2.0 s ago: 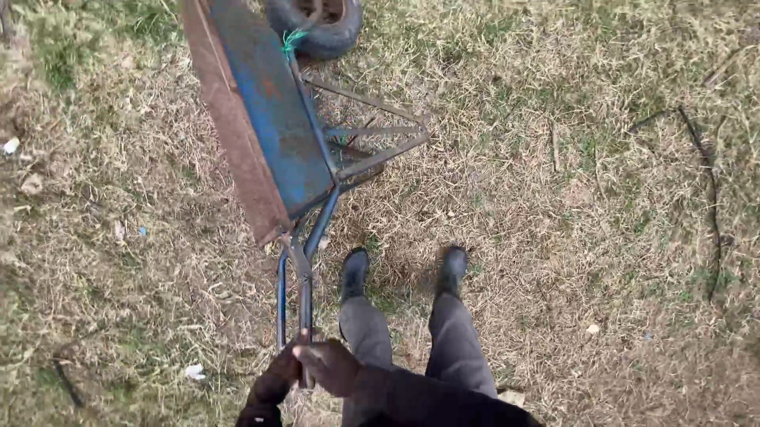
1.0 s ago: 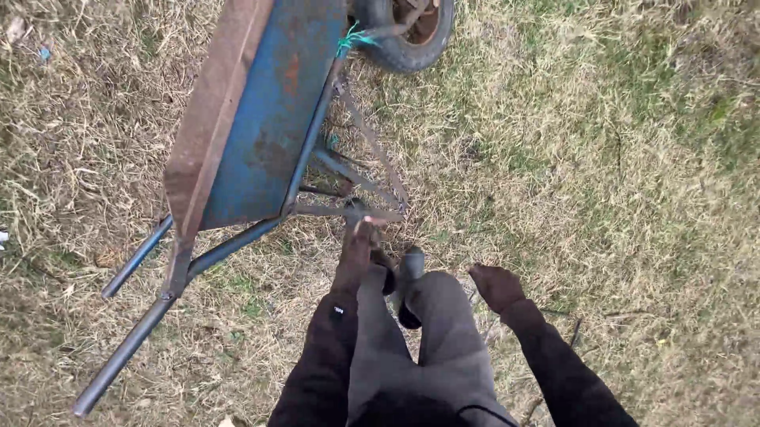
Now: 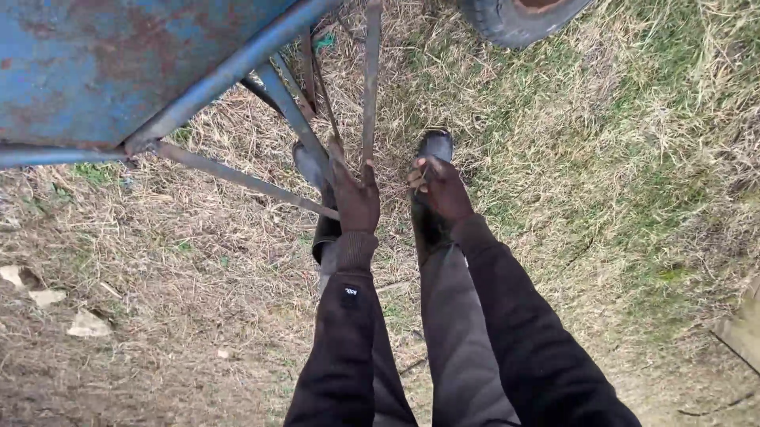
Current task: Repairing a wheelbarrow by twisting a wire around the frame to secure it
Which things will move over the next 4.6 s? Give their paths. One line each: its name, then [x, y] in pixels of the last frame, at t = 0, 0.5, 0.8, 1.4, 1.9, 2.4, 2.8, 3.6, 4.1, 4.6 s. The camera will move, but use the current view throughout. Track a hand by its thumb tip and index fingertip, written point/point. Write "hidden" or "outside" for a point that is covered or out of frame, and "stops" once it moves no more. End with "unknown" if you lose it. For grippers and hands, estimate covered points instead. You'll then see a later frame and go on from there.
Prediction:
thin metal wire: hidden [400, 164] [394, 150] [348, 134] [352, 127] [398, 113] [349, 104] [362, 135] [386, 133] [371, 140]
left hand: [374, 164]/[336, 159] [365, 156]/[355, 134] [351, 156]/[349, 134] [338, 144]/[334, 136] [337, 125]/[335, 116] [345, 129]/[321, 125] [339, 141]/[317, 119] [348, 133]/[351, 123] [365, 169]/[369, 142] [352, 149]/[355, 138]
right hand: [417, 168]/[410, 168] [390, 151]/[384, 154] [390, 153]/[375, 148] [347, 131]/[343, 129] [354, 130]/[338, 124] [377, 117]/[371, 117] [342, 116]/[334, 113] [366, 136]/[364, 134] [398, 110]/[391, 95] [380, 134]/[368, 125]

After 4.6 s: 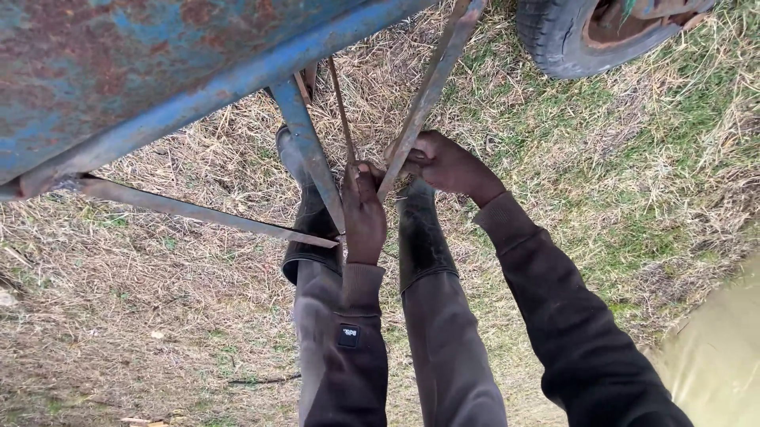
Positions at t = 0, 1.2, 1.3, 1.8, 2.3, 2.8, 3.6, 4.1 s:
thin metal wire: [386, 170] [379, 164] [381, 147] [391, 155] [376, 126] [393, 127] [437, 135] [422, 126]
left hand: [359, 174]/[366, 160] [391, 212]/[381, 188] [394, 240]/[382, 213] [383, 160]/[382, 149] [386, 115]/[372, 106] [380, 147]/[374, 137] [424, 130]/[411, 119] [419, 131]/[417, 120]
right hand: [400, 168]/[387, 153] [378, 155]/[370, 151] [373, 146]/[369, 146] [405, 155]/[385, 142] [390, 165]/[352, 147] [411, 153]/[414, 151] [454, 147]/[439, 146] [439, 136]/[427, 132]

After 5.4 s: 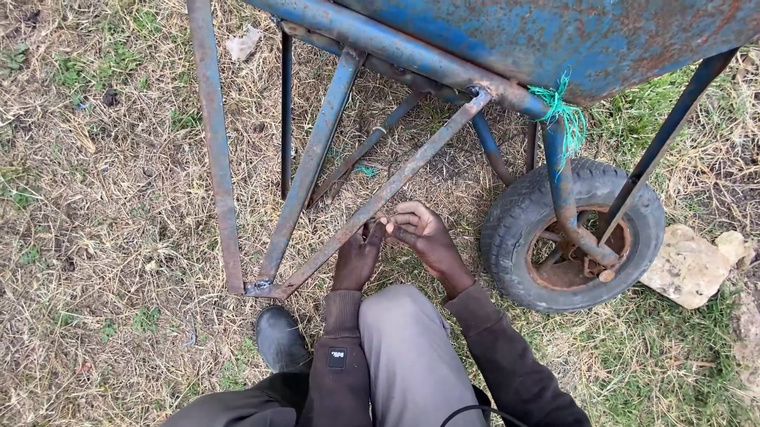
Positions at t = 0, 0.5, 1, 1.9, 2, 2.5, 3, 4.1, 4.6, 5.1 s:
thin metal wire: [387, 223] [386, 224] [394, 225] [390, 224] [394, 225] [391, 250] [376, 250] [371, 222] stops
left hand: [385, 226]/[384, 240] [384, 226]/[387, 219] [393, 224]/[387, 229] [395, 221]/[392, 235] [395, 223]/[391, 234] [380, 231]/[380, 227] [354, 220]/[342, 215] [364, 230]/[371, 235] [362, 231]/[363, 237] [368, 225]/[353, 232]
right hand: [390, 228]/[397, 210] [389, 233]/[385, 224] [405, 226]/[396, 222] [398, 238]/[382, 226] [399, 237]/[382, 230] [395, 263]/[409, 281] [395, 268]/[393, 267] [362, 221]/[370, 209] [367, 222]/[362, 201] [369, 223]/[374, 213]

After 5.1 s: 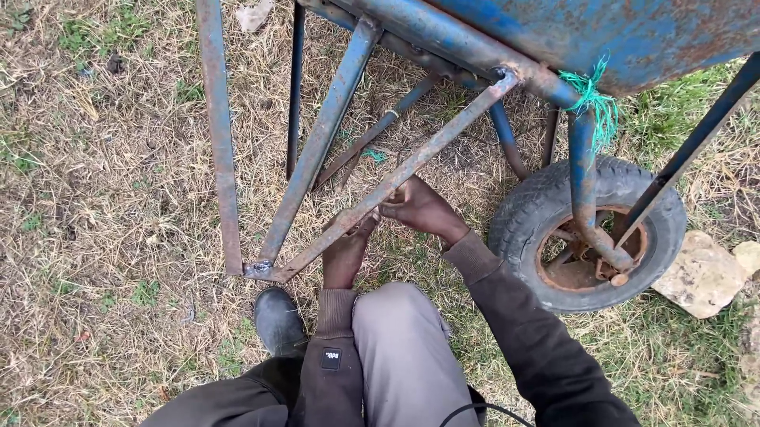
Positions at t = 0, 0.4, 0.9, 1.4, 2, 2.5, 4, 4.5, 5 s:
thin metal wire: [379, 211] [398, 235] [406, 261] [396, 248] [391, 232] [417, 259] [409, 255] [410, 274] [408, 291]
left hand: [376, 213]/[360, 219] [398, 234]/[397, 230] [403, 251]/[396, 252] [396, 232]/[388, 234] [388, 219]/[375, 212] [371, 215]/[375, 209] [355, 203]/[355, 203] [350, 210]/[355, 208] [352, 216]/[369, 211]
right hand: [377, 211]/[382, 201] [399, 240]/[424, 244] [407, 265]/[433, 270] [402, 260]/[394, 271] [396, 244]/[400, 268] [456, 303]/[464, 323] [465, 317]/[485, 340] unknown

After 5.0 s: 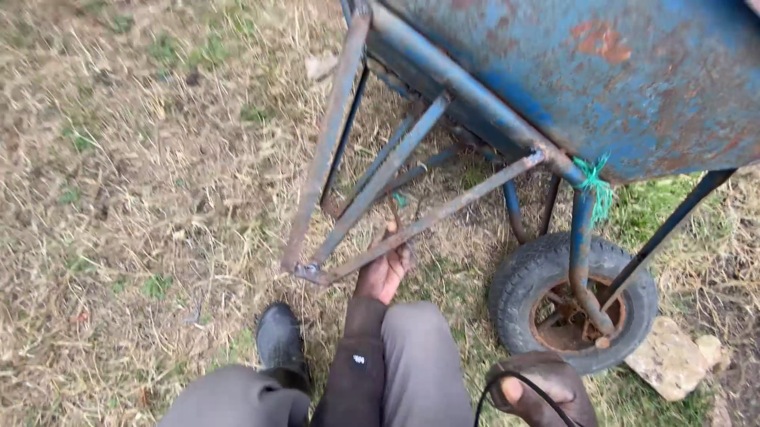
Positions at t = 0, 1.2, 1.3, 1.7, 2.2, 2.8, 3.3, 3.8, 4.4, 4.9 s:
thin metal wire: [437, 297] [433, 191] [433, 193] [434, 195] [424, 214] [410, 244] [429, 219] [408, 224] [409, 204] [389, 215]
left hand: [387, 231]/[403, 230] [404, 212]/[394, 203] [400, 209]/[390, 199] [399, 198]/[394, 204] [394, 206]/[388, 195] [393, 214]/[401, 212] [415, 241]/[408, 232] [407, 209]/[405, 213] [401, 194]/[394, 196] [379, 226]/[377, 219]
right hand: [502, 384]/[501, 411] [437, 230]/[429, 221] [438, 220]/[437, 204] [409, 229]/[406, 205] [439, 241]/[433, 253] [415, 308]/[423, 332] unknown

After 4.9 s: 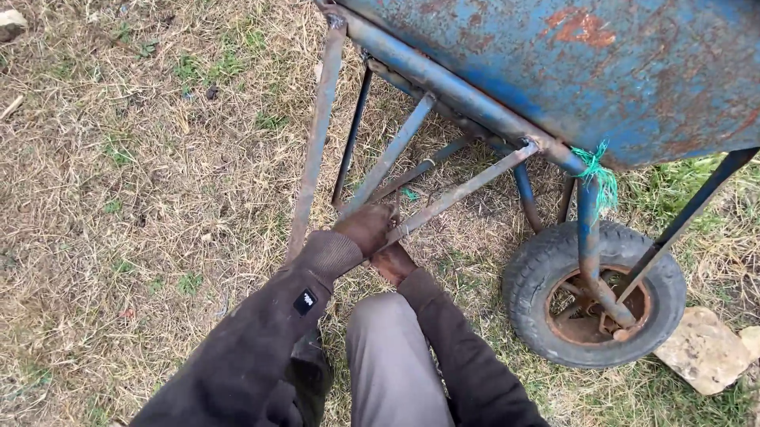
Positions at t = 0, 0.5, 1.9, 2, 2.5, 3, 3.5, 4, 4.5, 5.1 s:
thin metal wire: [395, 225] [408, 237] [414, 230] [414, 234] [407, 240] [392, 229] [384, 198] [405, 235] [403, 237] [475, 276]
left hand: [382, 237]/[381, 230] [389, 226]/[403, 193] [414, 200]/[437, 191] [405, 200]/[430, 187] [393, 242]/[398, 230] [399, 236]/[397, 220] [386, 226]/[388, 236] [390, 235]/[388, 248] [393, 239]/[393, 255] [399, 212]/[398, 211]
right hand: [369, 235]/[361, 229] [386, 275]/[382, 287] [430, 218]/[422, 215] [426, 223]/[422, 216] [428, 246]/[431, 245] [394, 223]/[406, 233] [385, 156]/[402, 163] [402, 247]/[395, 245] [412, 234]/[403, 237] [595, 292]/[599, 306]

